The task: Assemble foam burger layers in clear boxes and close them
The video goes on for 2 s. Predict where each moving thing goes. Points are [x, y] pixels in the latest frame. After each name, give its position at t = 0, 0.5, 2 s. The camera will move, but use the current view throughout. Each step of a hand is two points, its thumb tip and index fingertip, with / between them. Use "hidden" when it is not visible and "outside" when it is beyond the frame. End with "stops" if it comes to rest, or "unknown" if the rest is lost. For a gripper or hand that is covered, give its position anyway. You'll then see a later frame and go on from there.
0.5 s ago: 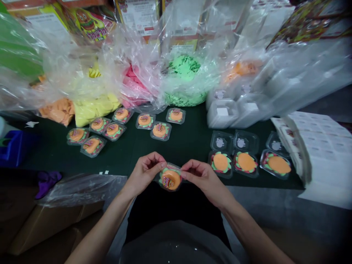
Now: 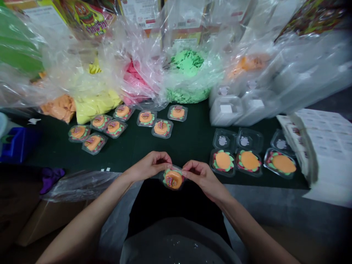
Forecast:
clear box with foam burger: [173, 178] [177, 174] [179, 161]
left hand: [175, 166]/[171, 168] [180, 162]/[179, 165] [170, 164]/[168, 176]
right hand: [181, 171]/[185, 173] [172, 177]/[177, 168] [181, 155]/[181, 154]

